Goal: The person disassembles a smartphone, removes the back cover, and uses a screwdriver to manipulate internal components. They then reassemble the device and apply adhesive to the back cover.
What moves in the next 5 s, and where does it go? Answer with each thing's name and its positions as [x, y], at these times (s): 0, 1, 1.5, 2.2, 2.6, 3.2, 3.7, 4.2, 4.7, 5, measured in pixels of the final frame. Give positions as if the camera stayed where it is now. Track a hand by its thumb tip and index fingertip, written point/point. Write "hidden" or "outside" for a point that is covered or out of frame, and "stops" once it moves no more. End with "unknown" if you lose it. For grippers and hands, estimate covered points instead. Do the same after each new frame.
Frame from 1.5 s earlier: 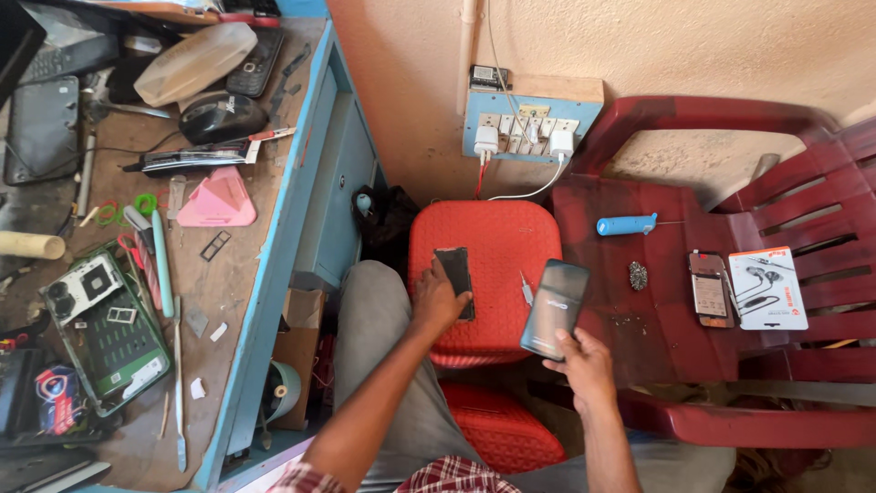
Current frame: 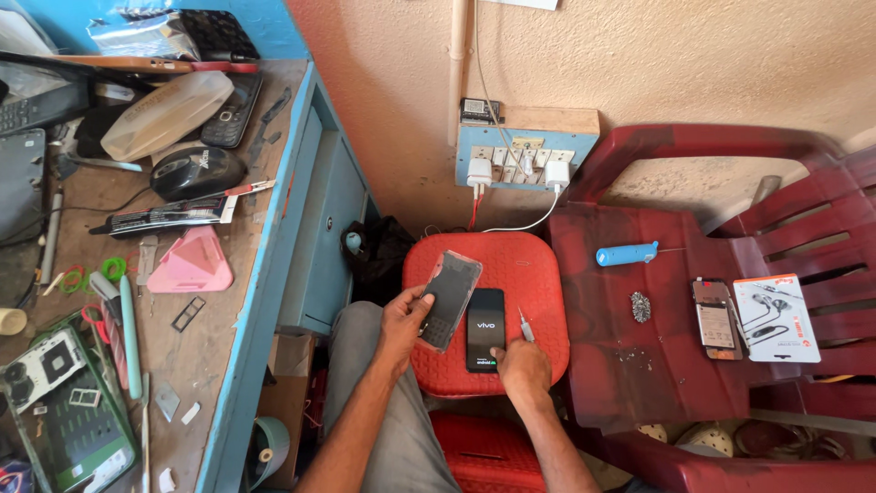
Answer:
dark phone back cover: [448, 300] [454, 297] [453, 305] [451, 315] [513, 379] [472, 355] [452, 312] [438, 316] [444, 339] [472, 330]
red and blue glue tube: [171, 216] [171, 216] [171, 216] [171, 216] [171, 216] [171, 216] [171, 216] [161, 215] [319, 201] [581, 316]
small black glue cap: [99, 230] [99, 230] [99, 230] [99, 230] [99, 230] [99, 230] [99, 230] [99, 230] [393, 246] [545, 255]
left hand: [432, 296]/[438, 287] [437, 292]/[440, 283] [447, 284]/[446, 276] [442, 307]/[447, 292] [484, 359]/[492, 331] [457, 323]/[472, 310] [427, 305]/[441, 304] [428, 306]/[440, 304] [434, 313]/[440, 310] [459, 314]/[457, 304]
right hand: [493, 345]/[512, 355] [521, 261]/[534, 258] [378, 273]/[375, 258] [423, 303]/[426, 282] [558, 382]/[555, 370] [485, 407]/[472, 397] [324, 313]/[326, 291] [207, 220]/[199, 205] [396, 229]/[386, 216] [625, 360]/[611, 350]

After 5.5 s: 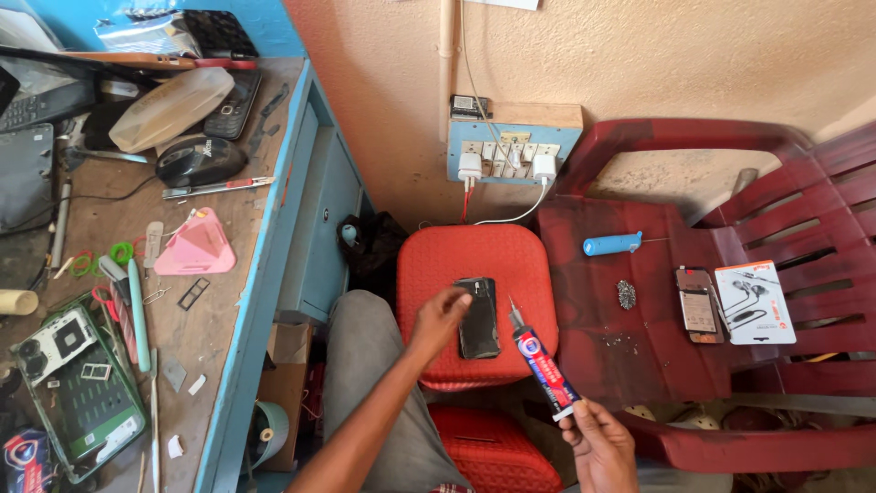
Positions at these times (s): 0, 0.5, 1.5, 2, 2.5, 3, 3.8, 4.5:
red and blue glue tube: [546, 373] [501, 433] [525, 393] [523, 390] [518, 406] [535, 426] [515, 347] [513, 321]
small black glue cap: [516, 318] [480, 373] [452, 324] [440, 303] stops
left hand: [468, 300]/[467, 292] [484, 381]/[494, 378] [453, 293]/[442, 294] [494, 350]/[497, 342] [489, 369]/[487, 361] [470, 350]/[472, 348] [379, 336]/[383, 311] [369, 345]/[370, 320]
right hand: [583, 408]/[573, 397] [506, 444]/[491, 420] [509, 389]/[507, 379] [508, 396]/[518, 373] [505, 414]/[514, 384] [522, 433]/[520, 407] [494, 363]/[501, 356] [487, 331]/[497, 327]

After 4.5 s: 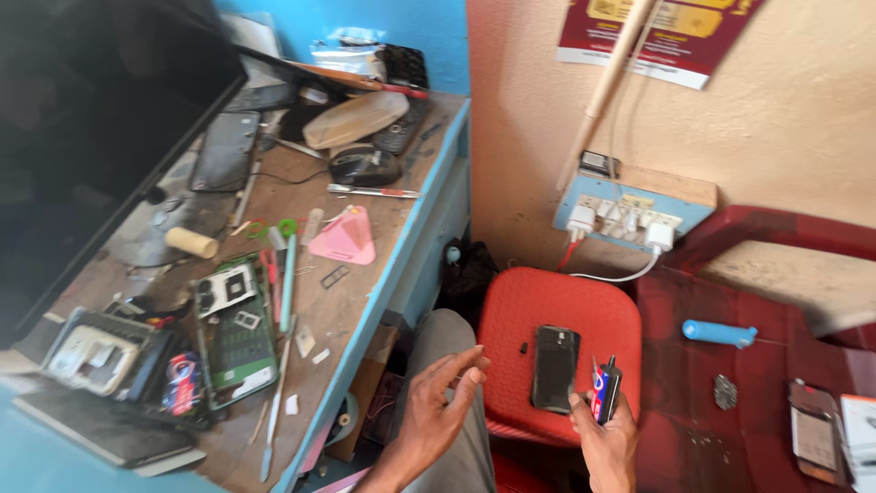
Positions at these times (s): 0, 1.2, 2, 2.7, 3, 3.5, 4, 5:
dark phone back cover: [554, 368] [559, 370] [575, 389] [590, 399] [595, 396] [589, 400] [545, 429] [543, 432]
red and blue glue tube: [604, 394] [606, 437] [634, 468] [653, 479] [665, 485] outside outside [615, 483]
left hand: [477, 372]/[480, 349] [519, 417]/[524, 388] [549, 455]/[569, 446] [549, 462]/[558, 462] [547, 451]/[543, 433] [490, 387]/[523, 401] [515, 361]/[595, 389] [505, 373]/[565, 371]
right hand: [574, 396]/[585, 395] [583, 413]/[594, 408] [612, 437]/[614, 427] [625, 449]/[626, 437] [636, 450]/[641, 435] [634, 460]/[636, 444] [584, 491]/[588, 469] outside/[623, 478]

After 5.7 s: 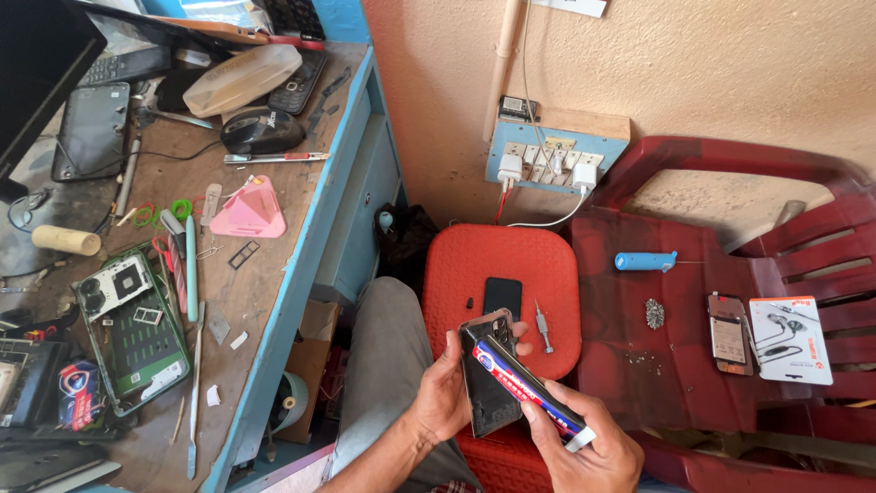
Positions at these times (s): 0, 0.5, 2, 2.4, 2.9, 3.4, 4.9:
red and blue glue tube: [528, 392] [532, 390] [554, 386] [553, 386] [564, 383] [571, 381] [565, 397]
left hand: [447, 329]/[504, 313] [454, 332]/[509, 315] [455, 334]/[507, 317] [452, 336]/[506, 319] [451, 338]/[503, 336] [451, 338]/[505, 336] [450, 341]/[503, 314]
right hand: [529, 408]/[545, 384] [531, 403]/[552, 382] [551, 396]/[573, 377] [552, 396]/[575, 377] [562, 394]/[584, 376] [568, 392]/[591, 376] [561, 407]/[583, 392]

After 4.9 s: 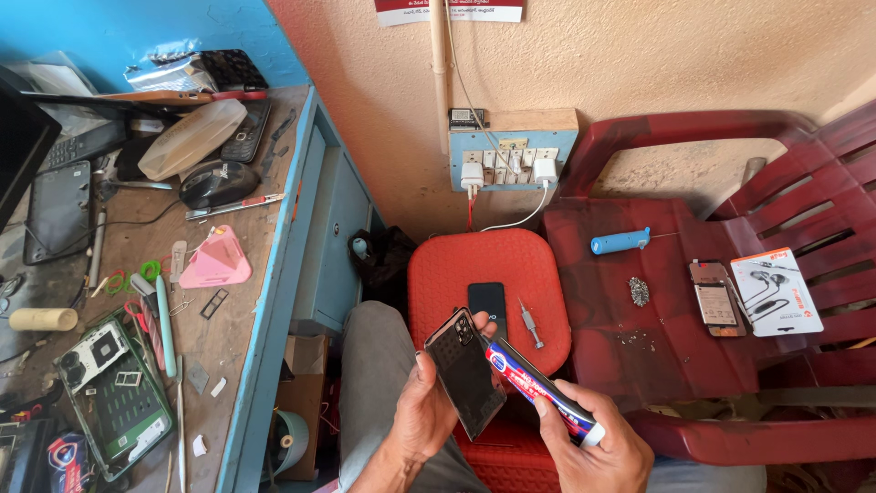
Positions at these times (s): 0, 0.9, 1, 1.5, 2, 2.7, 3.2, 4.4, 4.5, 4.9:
dark phone back cover: [465, 374] [466, 371] [466, 369] [465, 368] [461, 363] [459, 362] [453, 359] [444, 355] stops
red and blue glue tube: [543, 392] [545, 398] [545, 397] [547, 403] [547, 409] [547, 408] [550, 423] [545, 442] [547, 443] [553, 438]
left hand: [417, 354]/[471, 319] [418, 349]/[471, 315] [417, 348]/[471, 314] [414, 347]/[464, 311] [412, 342]/[463, 307] [411, 342]/[462, 307] [407, 341]/[457, 303] [397, 337]/[450, 300] stops
right hand: [541, 402]/[559, 383] [544, 405]/[562, 391] [544, 407]/[562, 392] [547, 413]/[564, 395] [548, 419]/[566, 399] [547, 422]/[566, 401] [549, 433]/[567, 414] [546, 452]/[563, 431] [546, 453]/[562, 432] [552, 449]/[568, 430]

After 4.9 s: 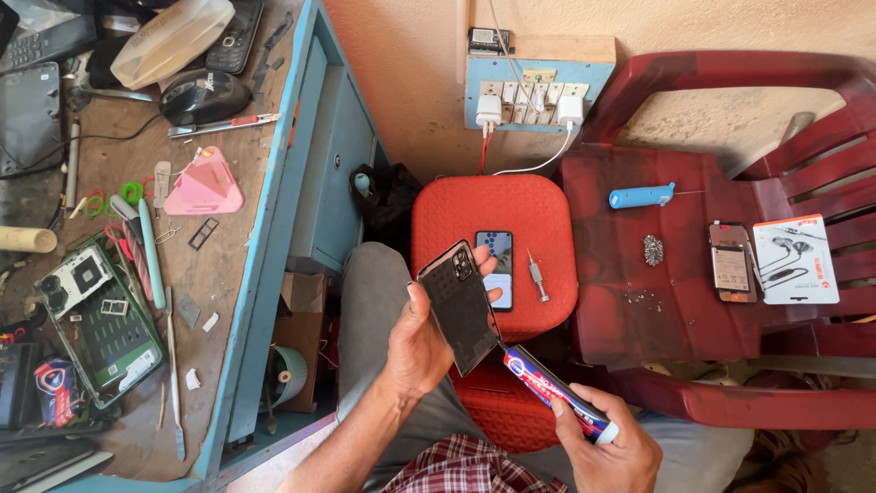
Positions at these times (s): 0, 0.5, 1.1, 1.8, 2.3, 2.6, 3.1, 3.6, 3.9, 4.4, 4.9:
red and blue glue tube: [558, 393] [548, 401] [536, 412] [531, 418] [530, 416] [529, 415] [531, 414] [526, 400] [524, 397] stops
left hand: [408, 286]/[467, 250] [407, 284]/[467, 250] [406, 284]/[465, 248] [407, 283]/[466, 247] [405, 287]/[472, 253] [406, 289]/[476, 256] [405, 289]/[474, 255] [412, 292]/[477, 260] [410, 291]/[475, 260] [407, 285]/[477, 260] [412, 286]/[482, 262]
right hand: [556, 404]/[575, 387] [547, 413]/[565, 392] [536, 423]/[554, 402] [532, 430]/[549, 409] [531, 428]/[546, 407] [530, 427]/[545, 405] [530, 426]/[545, 403] [527, 413]/[542, 389] [525, 409]/[541, 384] stops

